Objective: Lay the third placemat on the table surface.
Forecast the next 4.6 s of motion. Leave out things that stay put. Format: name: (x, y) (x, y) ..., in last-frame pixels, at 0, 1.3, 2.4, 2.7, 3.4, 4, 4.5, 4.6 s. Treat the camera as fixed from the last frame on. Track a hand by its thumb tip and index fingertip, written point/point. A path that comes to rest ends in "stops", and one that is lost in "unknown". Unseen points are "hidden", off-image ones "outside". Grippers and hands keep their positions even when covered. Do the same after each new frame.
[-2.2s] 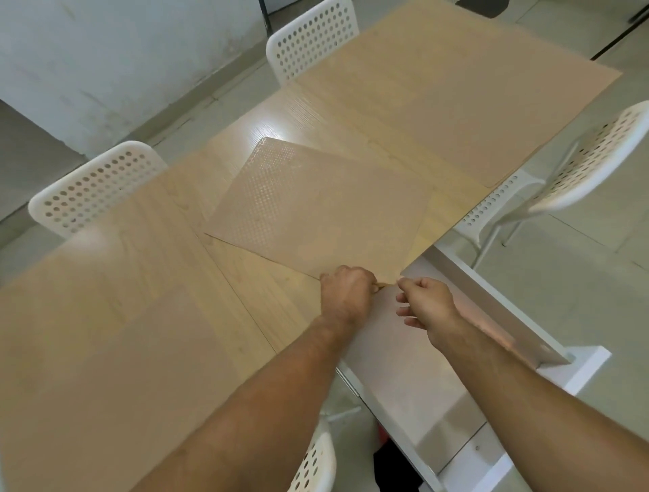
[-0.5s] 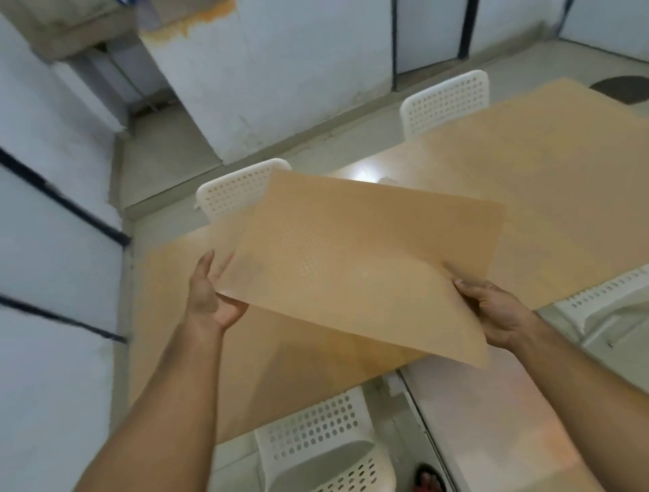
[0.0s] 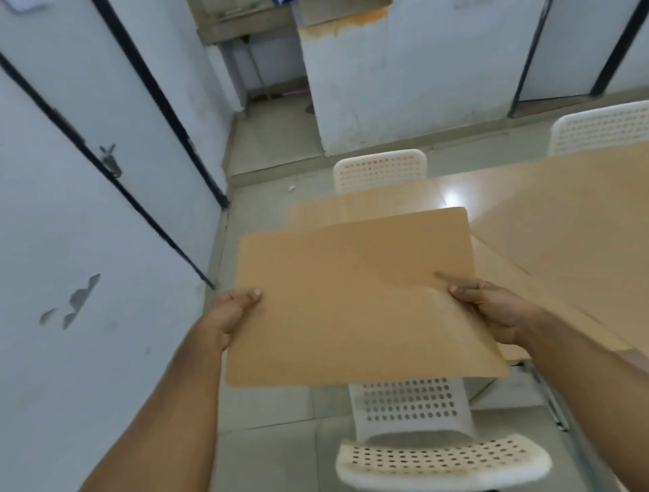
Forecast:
tan textured placemat: (360, 299) (207, 185) (355, 120) (371, 138) (345, 203) (350, 212) stops
left hand: (263, 293)/(262, 297) (152, 180)/(153, 182) (353, 91)/(350, 91) (405, 106)/(404, 108) (407, 190)/(413, 192) (404, 205)/(430, 209) (385, 208)/(410, 218) (385, 209)/(410, 218)
right hand: (448, 288)/(433, 278) (257, 175)/(259, 175) (369, 142)/(370, 139) (349, 165)/(353, 162) (296, 215)/(296, 222) (309, 221)/(291, 234) (321, 220)/(308, 238) (321, 221)/(308, 239)

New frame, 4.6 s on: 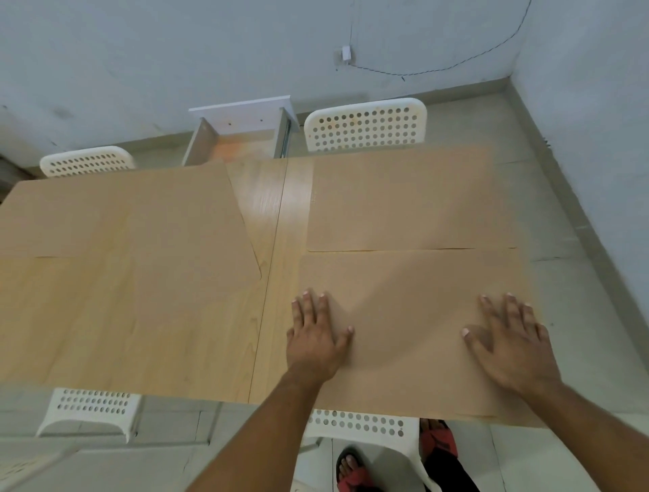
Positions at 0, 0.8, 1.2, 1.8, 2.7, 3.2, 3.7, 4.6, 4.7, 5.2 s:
tan textured placemat: (416, 331) (412, 331) (401, 338) (389, 332) (418, 326) (437, 324) (436, 329) (412, 335) (410, 337) (412, 328)
left hand: (350, 325)/(320, 290) (399, 313)/(373, 276) (468, 325)/(453, 294) (469, 332)/(451, 303) (358, 332)/(339, 298) (356, 331)/(338, 298) (362, 324)/(340, 293) (385, 308)/(369, 273) (386, 307)/(370, 272) (378, 311)/(355, 276)
right hand: (469, 328)/(487, 295) (480, 300)/(503, 273) (478, 278)/(493, 253) (493, 375)/(511, 340) (464, 346)/(474, 316) (367, 291)/(380, 261) (370, 290)/(380, 262) (462, 283)/(481, 258) (475, 281)/(500, 258) (416, 308)/(428, 274)

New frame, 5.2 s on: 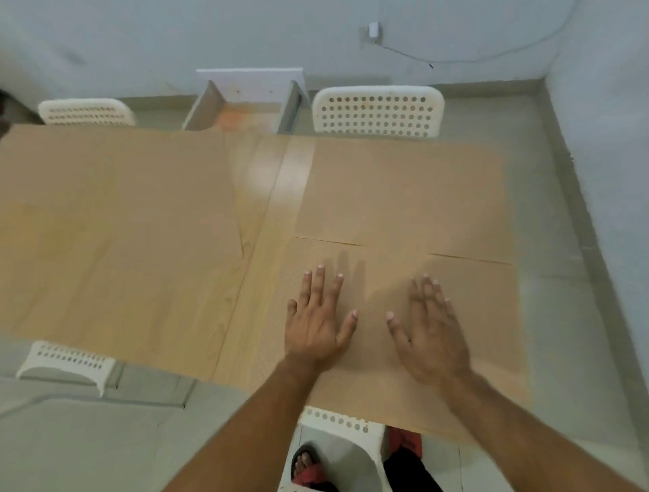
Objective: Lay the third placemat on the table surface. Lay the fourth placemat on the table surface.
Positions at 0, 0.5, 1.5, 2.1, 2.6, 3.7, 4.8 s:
tan textured placemat: (177, 208) (177, 208) (177, 208) (175, 202) (177, 201) (183, 208) (94, 246)
left hand: (354, 310)/(336, 270) (149, 373)/(139, 338) (120, 286)/(131, 258) (138, 280)/(150, 253) (138, 264)/(153, 253) (90, 188)/(110, 195) outside
right hand: (393, 313)/(413, 279) (168, 347)/(189, 307) (170, 281)/(166, 280) (169, 280)/(169, 278) (168, 261)/(163, 268) (171, 237)/(173, 230) (72, 255)/(72, 248)

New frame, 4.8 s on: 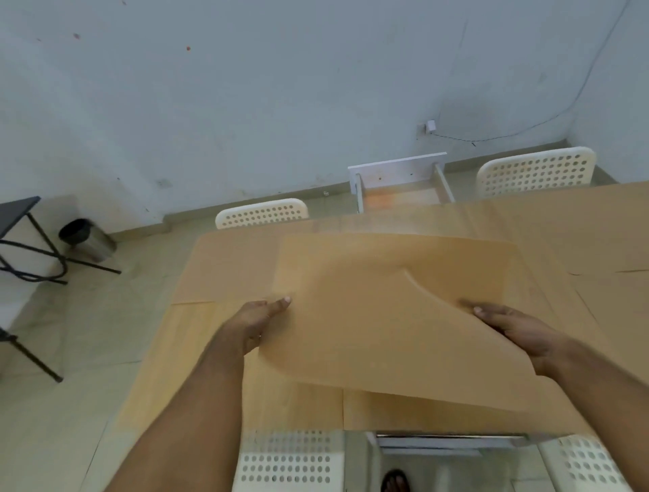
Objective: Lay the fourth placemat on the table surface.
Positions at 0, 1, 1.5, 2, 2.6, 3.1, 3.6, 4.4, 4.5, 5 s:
tan textured placemat: (396, 317) (196, 403) (210, 375) (233, 363) (240, 362) (239, 362) (238, 366) (238, 362) (239, 361) (249, 364)
left hand: (292, 302)/(288, 311) (58, 425)/(50, 409) (105, 368)/(101, 354) (144, 352)/(142, 341) (166, 352)/(158, 336) (167, 350)/(161, 333) (245, 348)/(248, 324) (215, 380)/(214, 348) (194, 372)/(188, 344) (187, 372)/(181, 344)
right hand: (473, 312)/(458, 307) (257, 366)/(277, 342) (268, 350)/(284, 326) (287, 341)/(302, 325) (267, 346)/(295, 326) (257, 344)/(284, 323) (267, 317)/(289, 299) (260, 376)/(284, 350) (259, 375)/(283, 350) (196, 338)/(213, 314)

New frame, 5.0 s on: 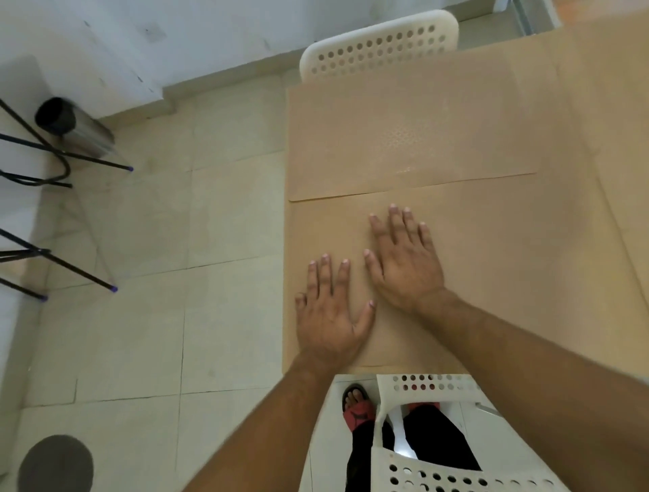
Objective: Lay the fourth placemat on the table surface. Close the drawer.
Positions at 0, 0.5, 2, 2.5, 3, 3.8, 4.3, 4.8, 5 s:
left hand: (368, 299)/(341, 259) (356, 241)/(334, 214) (388, 266)/(365, 225) (346, 281)/(322, 237) outside outside outside outside outside
right hand: (369, 251)/(378, 214) (368, 246)/(376, 214) (459, 293)/(476, 251) (371, 280)/(381, 232) outside outside outside outside outside

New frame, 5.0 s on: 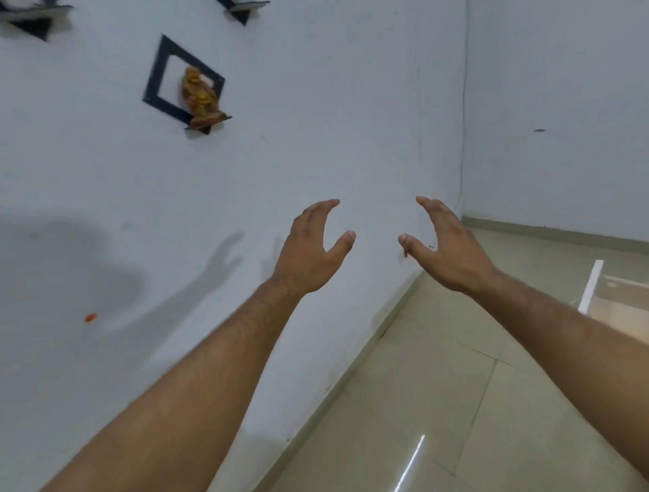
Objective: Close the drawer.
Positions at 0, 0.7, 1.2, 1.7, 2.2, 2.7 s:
white drawer with metal handle: (619, 299) (619, 299) (631, 283) outside outside outside
left hand: (350, 231)/(336, 199) (494, 163)/(496, 148) (562, 228)/(570, 229) (592, 263)/(575, 282) outside/(622, 297) outside
right hand: (404, 233)/(420, 196) (515, 171)/(542, 156) (575, 246)/(568, 260) (576, 317)/(563, 326) (641, 331)/(625, 332) outside

